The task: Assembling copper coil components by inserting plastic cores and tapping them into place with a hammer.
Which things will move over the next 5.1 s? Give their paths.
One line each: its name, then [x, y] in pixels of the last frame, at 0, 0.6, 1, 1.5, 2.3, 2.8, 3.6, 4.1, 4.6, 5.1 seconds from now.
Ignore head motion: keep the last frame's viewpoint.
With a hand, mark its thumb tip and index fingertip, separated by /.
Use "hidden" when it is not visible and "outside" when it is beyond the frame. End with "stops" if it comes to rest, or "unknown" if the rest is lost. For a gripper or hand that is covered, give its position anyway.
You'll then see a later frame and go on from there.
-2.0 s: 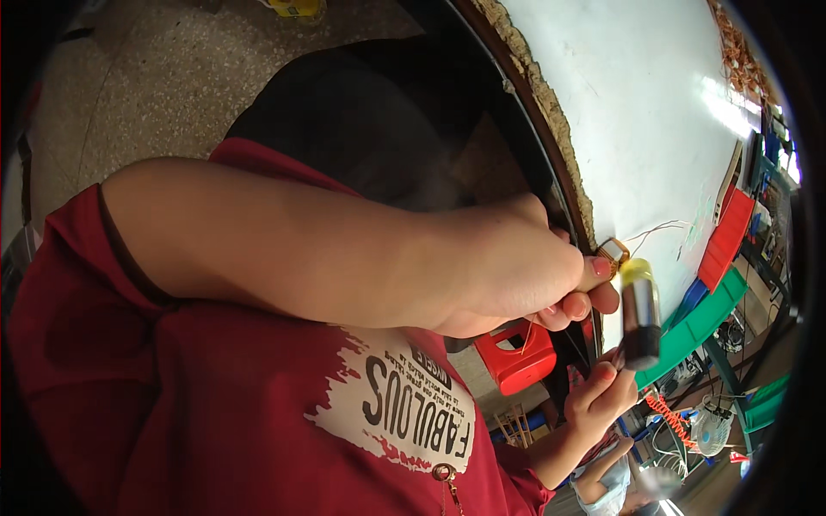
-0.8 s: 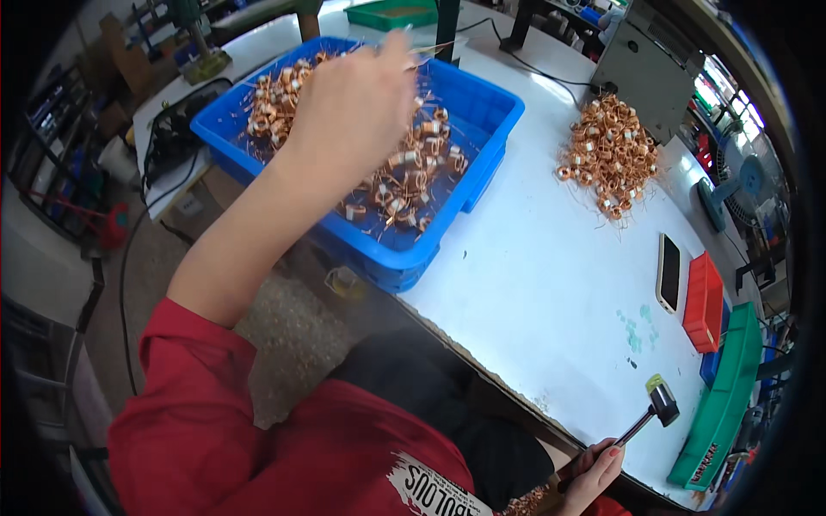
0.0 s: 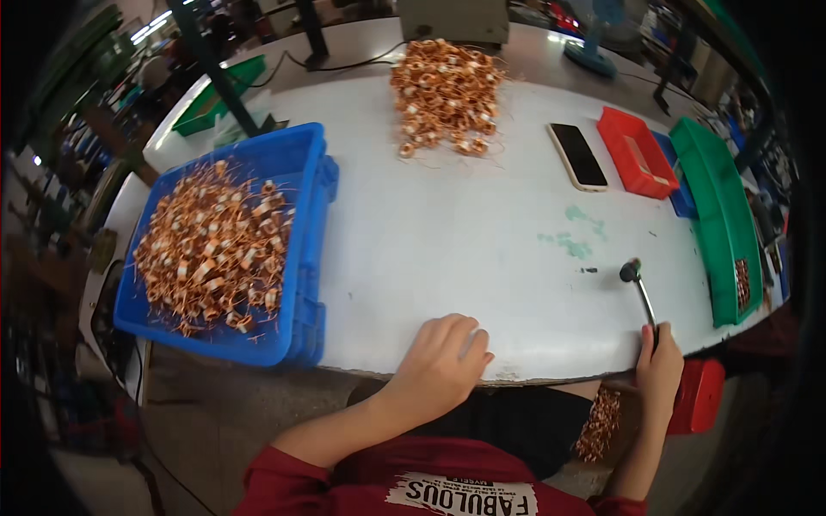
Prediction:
small mallet with black handle: [649, 313] [667, 313] stops
small pale green plastic pieces: [574, 233] [574, 233] [574, 233] [574, 233] hidden hidden hidden [480, 410] [523, 352] [640, 163]
left hand: [486, 358]/[486, 344] [442, 321]/[436, 294] [433, 330]/[427, 304] [430, 337]/[429, 314] [502, 393]/[515, 407] [498, 390]/[516, 401] [498, 370]/[524, 373] [504, 386]/[503, 406] [621, 306]/[597, 360] [671, 121]/[659, 136]
right hand: [650, 334]/[654, 345] [451, 202]/[468, 146] [410, 137]/[425, 94] [421, 117]/[431, 84] [555, 221]/[565, 202] [503, 324]/[501, 289] [486, 425]/[484, 402] [479, 461]/[480, 446] [502, 453]/[503, 448] [552, 443]/[556, 443]

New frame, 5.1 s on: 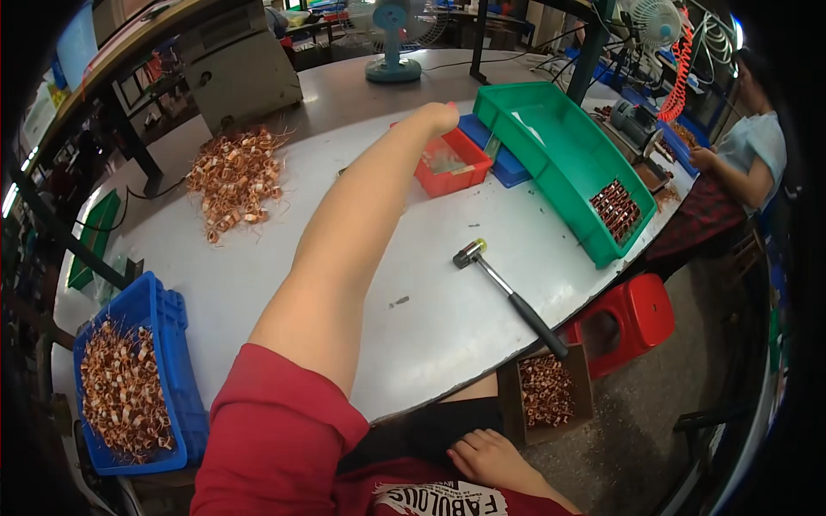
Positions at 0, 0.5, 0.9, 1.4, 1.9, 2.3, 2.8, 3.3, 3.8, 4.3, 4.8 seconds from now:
large blue plastic bin: [136, 377] [136, 377] [136, 377] [145, 390] [145, 384] [133, 373] [127, 362] [143, 479] [177, 506] [198, 159] [212, 176]
large heap of copper coils: [124, 390] [124, 390] [124, 390] [136, 389] [142, 384] [131, 374] [122, 362] [148, 484] [188, 513] [206, 187] [219, 191]
left hand: [450, 100]/[446, 121] [48, 320]/[43, 299] [54, 392]/[58, 409] [83, 378]/[89, 393] [90, 371]/[109, 383] [82, 364]/[100, 381] [75, 361]/[93, 369] [86, 459]/[105, 462] [106, 486]/[122, 480] [122, 184]/[135, 199] [124, 181]/[137, 194]
right hand: [456, 450]/[461, 448] [408, 437]/[404, 436] [188, 351]/[214, 347] [183, 382]/[203, 365] [196, 355]/[220, 347] [195, 342]/[215, 324] [192, 310]/[209, 290] [204, 457]/[217, 431] [258, 478]/[272, 455] [305, 93]/[314, 92] [319, 92]/[328, 90]

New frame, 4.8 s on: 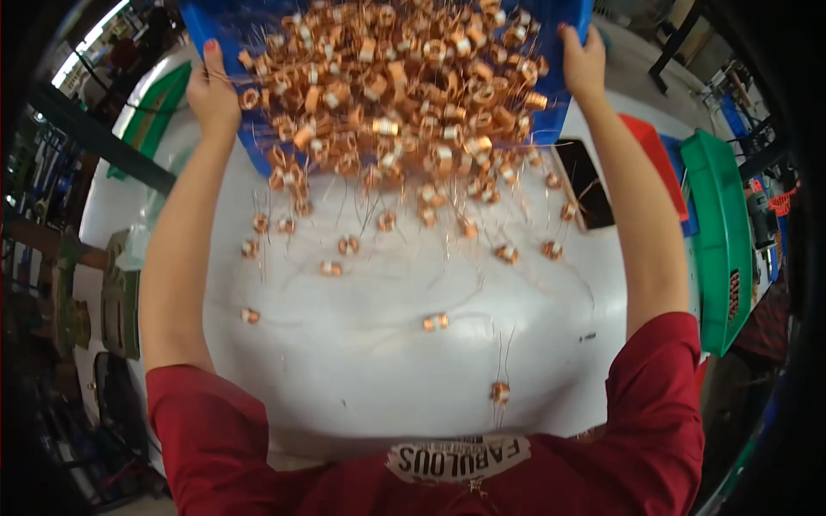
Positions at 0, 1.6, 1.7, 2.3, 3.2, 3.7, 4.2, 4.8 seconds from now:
large blue plastic bin: [387, 71] [379, 37] stops
large heap of copper coils: [394, 97] [384, 151] stops
left hand: [212, 48]/[230, 68] [229, 286]/[202, 267] [249, 291]/[221, 270] [307, 363]/[260, 326] [345, 347]/[293, 336] [367, 358]/[315, 339] [358, 363]/[325, 347] outside/[140, 486]
right hand: [563, 28]/[565, 30] [524, 401]/[534, 359] [500, 423]/[510, 385] [520, 361]/[532, 316] unknown

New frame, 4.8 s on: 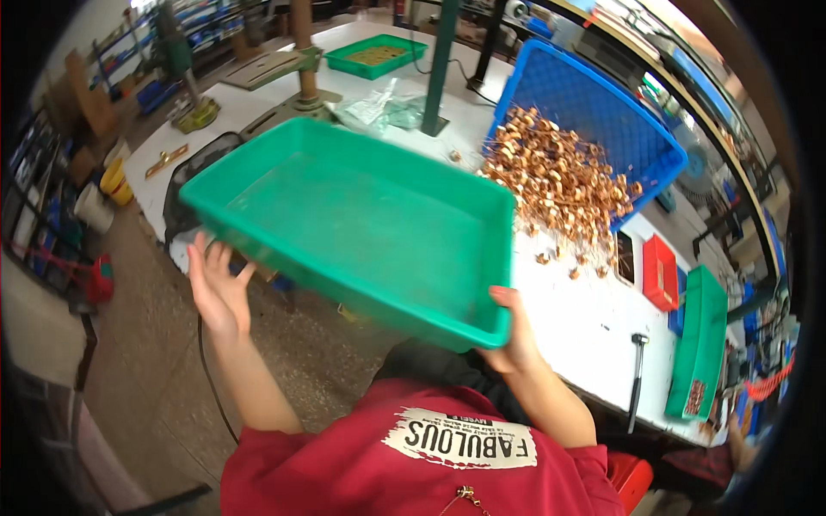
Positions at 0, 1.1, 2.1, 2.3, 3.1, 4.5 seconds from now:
empty green plastic tray: [361, 226] [364, 222] [370, 213] [381, 206] [397, 182] [394, 183]
left hand: [191, 252]/[213, 226] [411, 334]/[391, 298] [401, 318]/[386, 314] [430, 292]/[418, 288] [436, 253]/[441, 244] [538, 373]/[547, 367]
right hand: [492, 292]/[478, 283] [422, 309]/[422, 303] [491, 221]/[482, 209] [505, 233]/[496, 220] [523, 255]/[529, 251] [524, 406]/[567, 338]

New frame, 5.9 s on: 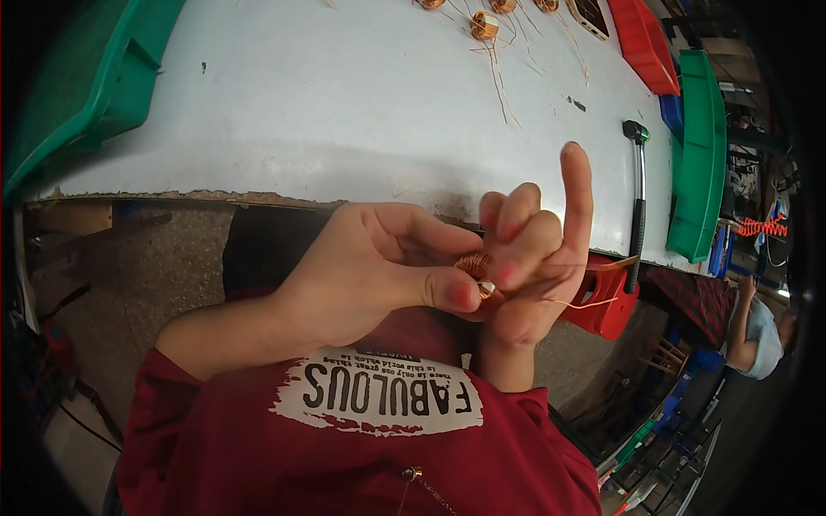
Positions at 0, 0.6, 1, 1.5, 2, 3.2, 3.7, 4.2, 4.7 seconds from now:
copper coil with wire leads: [478, 280] [467, 307] [462, 334] [396, 291] [397, 273] hidden hidden hidden [394, 258]
copper coil with wire leads: [484, 25] [484, 25] [484, 25] [484, 25] hidden [410, 199] [308, 254] [346, 284] [406, 275]
left hand: [473, 296]/[475, 251] [459, 339]/[467, 305] [445, 358]/[448, 322] [418, 315]/[402, 270] [465, 285]/[442, 282] [406, 195]/[445, 149] [327, 208]/[396, 182] [362, 294]/[412, 220] [418, 301]/[445, 254]
right hand: [478, 375]/[563, 150] [482, 309]/[436, 241] [540, 281]/[495, 301] [603, 183]/[593, 162] [482, 28]/[497, 15] [474, 290]/[511, 193] [406, 353]/[519, 159] [386, 347]/[507, 151] [457, 369]/[573, 142]

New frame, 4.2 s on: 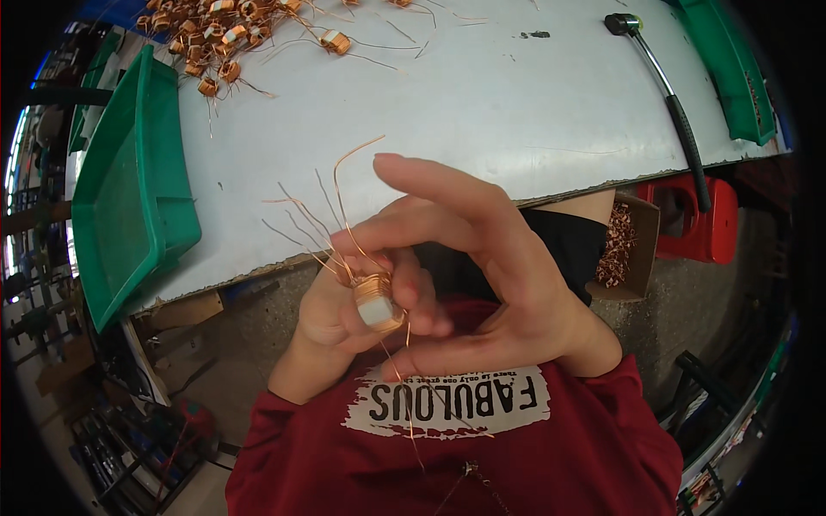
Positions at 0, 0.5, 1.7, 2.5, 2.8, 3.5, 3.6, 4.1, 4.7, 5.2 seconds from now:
copper coil with wire leads: hidden [384, 275] [391, 300] [392, 328] [311, 343] [315, 197] hidden hidden hidden [323, 225]
copper coil with wire leads: [377, 303] [432, 279] [474, 290] [450, 325] [366, 353] [363, 166] [358, 172] [338, 201] hidden hidden
copper coil with wire leads: [336, 43] [336, 43] [336, 43] [336, 43] [336, 43] [335, 31] [335, 30] [404, 87] [422, 210] [397, 247]
left hand: [344, 313]/[371, 245] [415, 304]/[434, 255] [464, 309]/[461, 271] [444, 348]/[431, 310] [374, 396]/[357, 334] [395, 175]/[401, 180] [357, 149]/[383, 164] [284, 139]/[316, 111] [407, 218]/[423, 171] [387, 288]/[368, 213]
right hand: [394, 349]/[376, 168] [450, 360]/[479, 96] [450, 339]/[403, 189] [614, 201]/[584, 225] [718, 160]/[703, 173] [355, 49]/[348, 28] [365, 49]/[354, 31] [429, 110]/[420, 52] [440, 238]/[455, 195] [445, 290]/[435, 180]

